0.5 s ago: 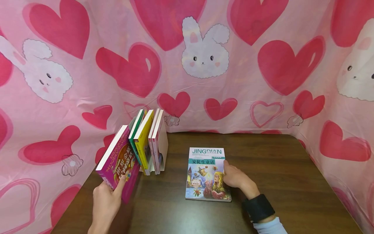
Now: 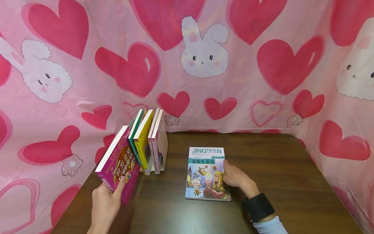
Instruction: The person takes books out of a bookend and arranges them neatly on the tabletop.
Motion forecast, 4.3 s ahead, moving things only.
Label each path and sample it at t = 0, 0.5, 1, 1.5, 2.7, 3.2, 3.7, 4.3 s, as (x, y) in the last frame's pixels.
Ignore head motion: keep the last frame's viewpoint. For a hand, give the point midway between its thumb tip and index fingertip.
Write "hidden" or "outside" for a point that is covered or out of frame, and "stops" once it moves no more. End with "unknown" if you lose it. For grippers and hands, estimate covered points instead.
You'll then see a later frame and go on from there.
magenta storybook: (120, 164) (118, 168) (116, 171) (120, 173) (134, 172) (140, 172) (145, 170) (151, 167)
left hand: (119, 180) (116, 183) (115, 186) (117, 189) (133, 186) (138, 185) (143, 184) (150, 179)

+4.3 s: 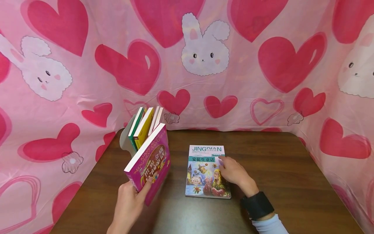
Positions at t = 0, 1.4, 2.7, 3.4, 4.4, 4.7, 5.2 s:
magenta storybook: (151, 164) (166, 162) (174, 164) (177, 161) (185, 160) (187, 159) (193, 159)
left hand: (150, 177) (164, 174) (167, 169) (165, 164) (167, 162) (170, 160) (175, 157)
right hand: (218, 164) (196, 159) (191, 155) (194, 158) (201, 159) (203, 159) (207, 161)

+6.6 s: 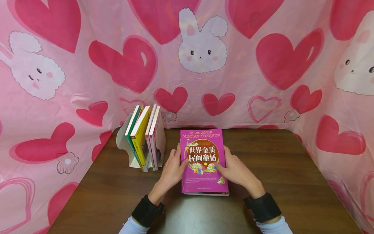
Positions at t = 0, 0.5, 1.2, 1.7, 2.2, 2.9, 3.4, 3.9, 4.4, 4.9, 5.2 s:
magenta storybook: (203, 160) (206, 162) (207, 165) stops
left hand: (183, 152) (187, 155) (190, 157) (190, 160) (190, 161) (190, 161) (190, 162) (190, 162) (189, 160) (188, 165) (182, 167)
right hand: (216, 158) (219, 162) (219, 165) stops

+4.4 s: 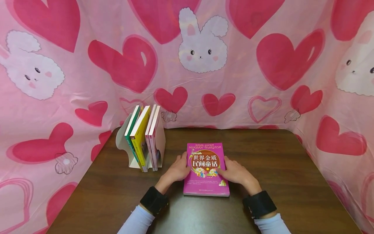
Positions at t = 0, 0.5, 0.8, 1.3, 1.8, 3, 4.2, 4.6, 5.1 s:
left hand: (189, 161) (187, 165) (182, 168) (165, 172) (145, 170) (134, 150) (137, 146) stops

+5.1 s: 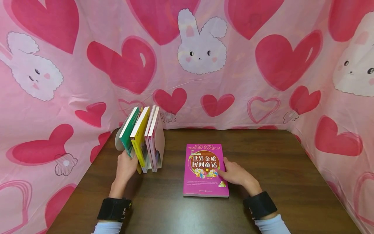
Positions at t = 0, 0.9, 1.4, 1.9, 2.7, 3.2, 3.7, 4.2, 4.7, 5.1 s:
teal-green picture book: (131, 138) (128, 142) (127, 143) (126, 145) (124, 149) (123, 152) (123, 156) (123, 159) (122, 163) (121, 166)
left hand: (135, 148) (132, 148) (130, 150) (129, 152) (128, 157) (126, 162) (124, 166) (124, 170) (123, 173) (121, 177)

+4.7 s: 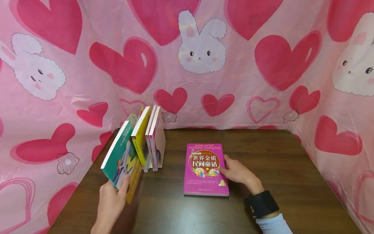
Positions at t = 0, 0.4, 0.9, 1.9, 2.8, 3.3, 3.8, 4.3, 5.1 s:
teal-green picture book: (123, 161) (122, 164) (121, 167) (130, 170) (144, 169) (150, 166) (157, 164) (163, 162) (169, 162)
left hand: (124, 172) (122, 175) (121, 179) (129, 182) (143, 181) (150, 178) (157, 175) (162, 172) (167, 168)
right hand: (221, 165) (221, 165) (221, 165) (221, 165) (221, 162) (217, 162) (212, 162) (209, 162) (201, 159)

